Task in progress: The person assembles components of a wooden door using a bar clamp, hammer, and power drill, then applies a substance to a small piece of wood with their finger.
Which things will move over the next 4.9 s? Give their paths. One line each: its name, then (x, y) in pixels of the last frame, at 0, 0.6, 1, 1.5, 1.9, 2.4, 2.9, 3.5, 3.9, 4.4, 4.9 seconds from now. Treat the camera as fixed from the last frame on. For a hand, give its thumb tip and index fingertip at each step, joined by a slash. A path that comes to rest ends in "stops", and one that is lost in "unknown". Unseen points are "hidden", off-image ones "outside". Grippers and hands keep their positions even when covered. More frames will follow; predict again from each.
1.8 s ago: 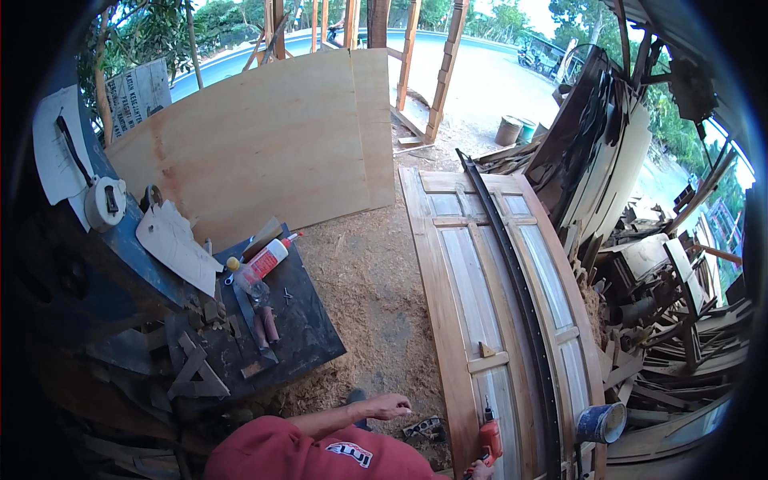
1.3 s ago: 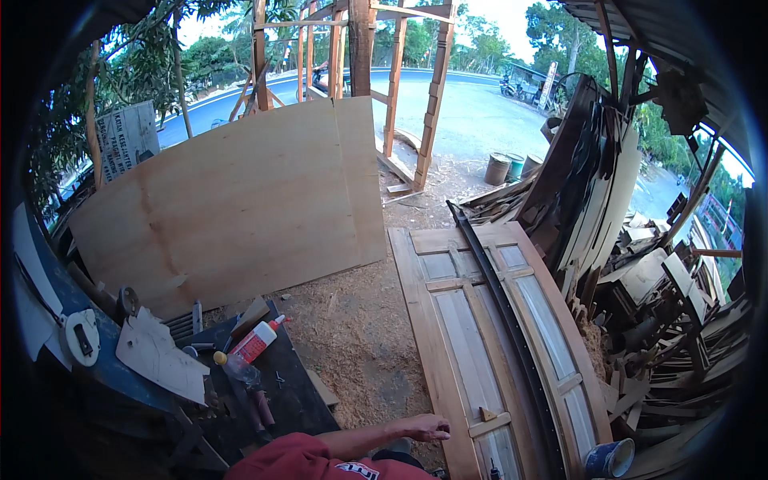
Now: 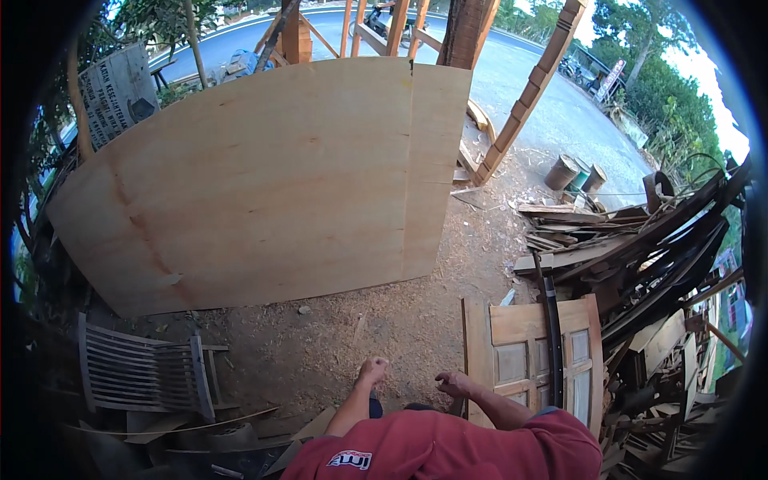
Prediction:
long steel bar clamp: (554, 342) (554, 342) (554, 342) (535, 397) (538, 396) (553, 387) (551, 372) (561, 348) (565, 361) (575, 380) (576, 395)
left hand: (386, 362)/(385, 365) (347, 288)/(343, 291) (441, 219)/(434, 219) (533, 266)/(531, 265) (529, 268)/(523, 268) (515, 248)/(517, 260) (512, 248)/(517, 253) (516, 245)/(520, 251) (529, 257)/(525, 265) (540, 289)/(525, 288) (539, 288)/(525, 284)
right hand: (438, 388)/(436, 378) (473, 298)/(471, 298) (497, 291)/(494, 294) (500, 270)/(493, 276) (508, 251)/(499, 253) (498, 249)/(490, 248) (449, 237)/(459, 253) (500, 242)/(516, 242) (489, 245)/(499, 245) (496, 247)/(504, 247) (506, 237)/(512, 240)

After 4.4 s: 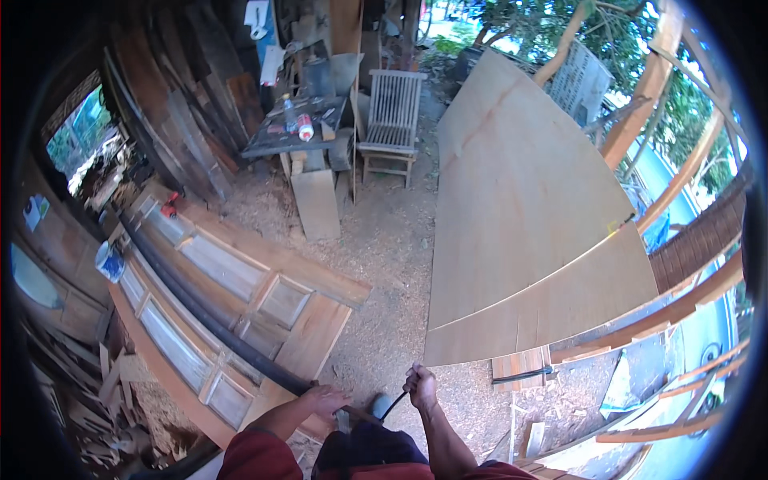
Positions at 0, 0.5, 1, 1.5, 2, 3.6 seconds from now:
long steel bar clamp: (210, 324) (199, 314) (192, 313) (209, 324) (200, 320) (222, 337)
left hand: (333, 419)/(347, 403) (335, 420)/(352, 408) (336, 421)/(347, 408) (339, 425)/(348, 412) (337, 401)/(343, 409) (334, 394)/(335, 400)
right hand: (414, 362)/(409, 373) (421, 372)/(414, 384) (418, 375)/(412, 389) (402, 413)/(397, 403) (406, 429)/(408, 432) (401, 394)/(399, 390)

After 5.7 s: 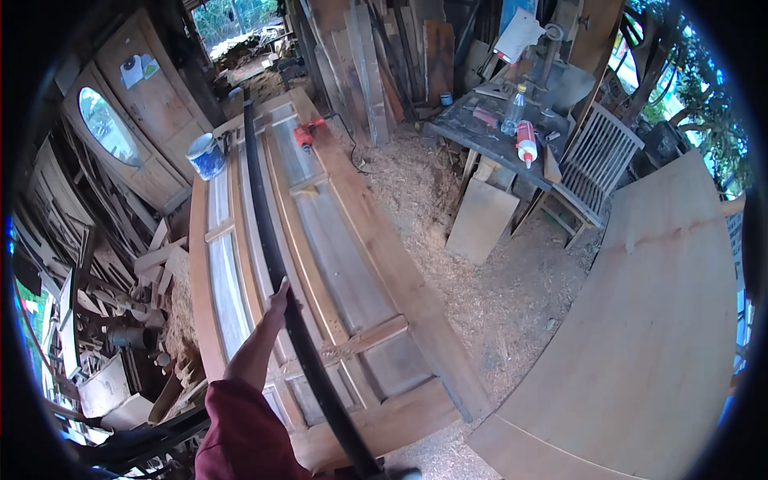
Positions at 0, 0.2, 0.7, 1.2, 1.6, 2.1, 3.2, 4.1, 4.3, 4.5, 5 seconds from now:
long steel bar clamp: (282, 294) (283, 288) (315, 269) (335, 281) (377, 351) (354, 311) (356, 307) (344, 294) (348, 303) (367, 320) (365, 325)
left hand: (287, 278)/(292, 294) (289, 274)/(289, 292) (322, 255)/(324, 270) (343, 268)/(342, 272) (390, 338)/(384, 322) (408, 446)/(435, 429) (412, 449)/(436, 438) (420, 458)/(435, 450) (419, 458)/(435, 450) (426, 459)/(439, 451) (436, 464)/(441, 455)
right hand: outside/(414, 467) (409, 477)/(419, 462) (416, 471)/(425, 458) (435, 477)/(442, 461) (434, 472)/(447, 451) (448, 467)/(460, 453) outside (428, 462)/(427, 454) outside outside outside/(522, 478)

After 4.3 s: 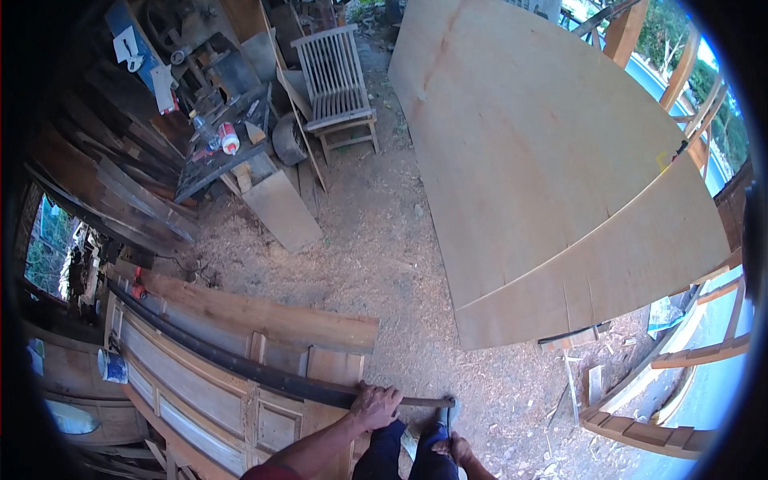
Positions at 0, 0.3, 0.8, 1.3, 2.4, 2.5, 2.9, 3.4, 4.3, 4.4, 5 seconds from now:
long steel bar clamp: (226, 361) (220, 359) (227, 363) (246, 364) (243, 381) (251, 388) (261, 389) (271, 378) (236, 348) (230, 347) (224, 355)
left hand: (394, 412)/(396, 395) (396, 409)/(397, 393) (408, 405)/(402, 394) (414, 405)/(403, 397) (412, 405)/(392, 389) (413, 401)/(391, 393) (410, 385)/(395, 387) (413, 389)/(402, 392) (420, 386)/(417, 390) (421, 385)/(418, 388) (412, 387)/(408, 391)
right hand: (450, 430)/(436, 440) (465, 452)/(469, 440) (496, 345)/(485, 345) (472, 315)/(474, 320) (425, 467)/(428, 459) (428, 458)/(435, 456) outside/(423, 465) (461, 330)/(455, 324) (466, 329)/(466, 326) (466, 343)/(467, 338) (461, 377)/(459, 369)

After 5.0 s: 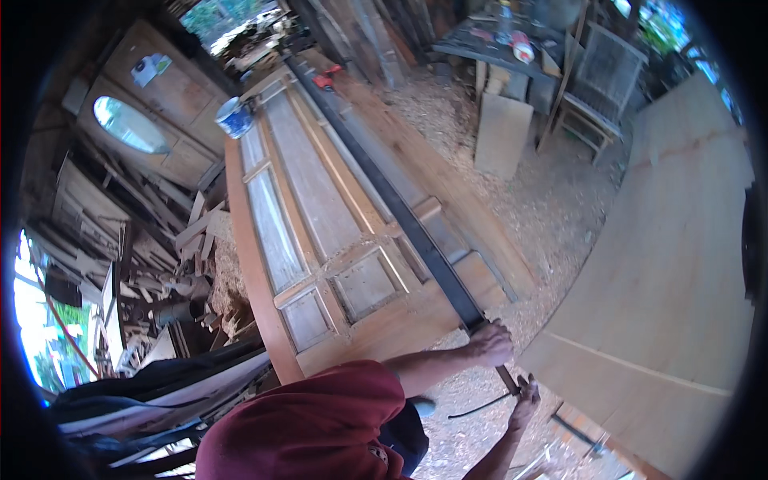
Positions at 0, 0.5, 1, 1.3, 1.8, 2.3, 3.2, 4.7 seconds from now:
long steel bar clamp: (384, 188) (444, 261) (461, 280) (471, 294) (463, 289) (451, 274) (445, 278) (389, 213)
left hand: (501, 352)/(496, 353) (480, 361)/(501, 340) (479, 350)/(494, 336) (486, 358)/(499, 338) (507, 349)/(496, 346) (509, 346)/(500, 341) (495, 345)/(487, 343) (480, 370)/(483, 361)
right hand: (532, 380)/(530, 373) (467, 424)/(463, 411) (481, 429)/(484, 424) (492, 443)/(497, 421) (503, 468)/(500, 452) (588, 372)/(582, 374) (574, 326)/(573, 331) (565, 344)/(565, 341)

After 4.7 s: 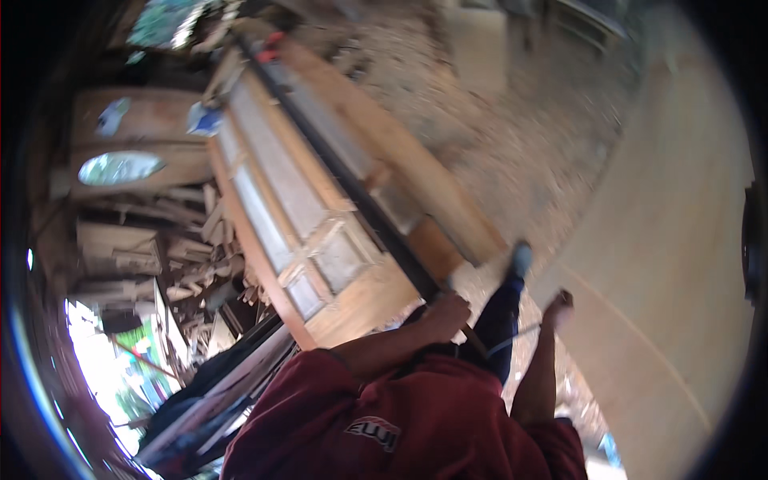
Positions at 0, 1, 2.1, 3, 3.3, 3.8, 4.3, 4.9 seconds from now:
long steel bar clamp: (348, 182) (371, 179) (367, 210) (464, 332) (476, 348) (471, 342) (433, 282) (380, 248)
left hand: (454, 328)/(459, 318) (475, 311)/(478, 307) (456, 321)/(460, 312) (469, 301)/(456, 293) (466, 306)/(456, 299) (469, 308)/(460, 298) (476, 287)/(469, 267) (463, 296)/(474, 285)
right hand: (560, 292)/(561, 288) (525, 339)/(510, 326) (462, 387)/(443, 404) (424, 410)/(437, 395) (443, 428)/(453, 410) (522, 363)/(524, 359) (521, 331)/(520, 331) (542, 338)/(543, 334)

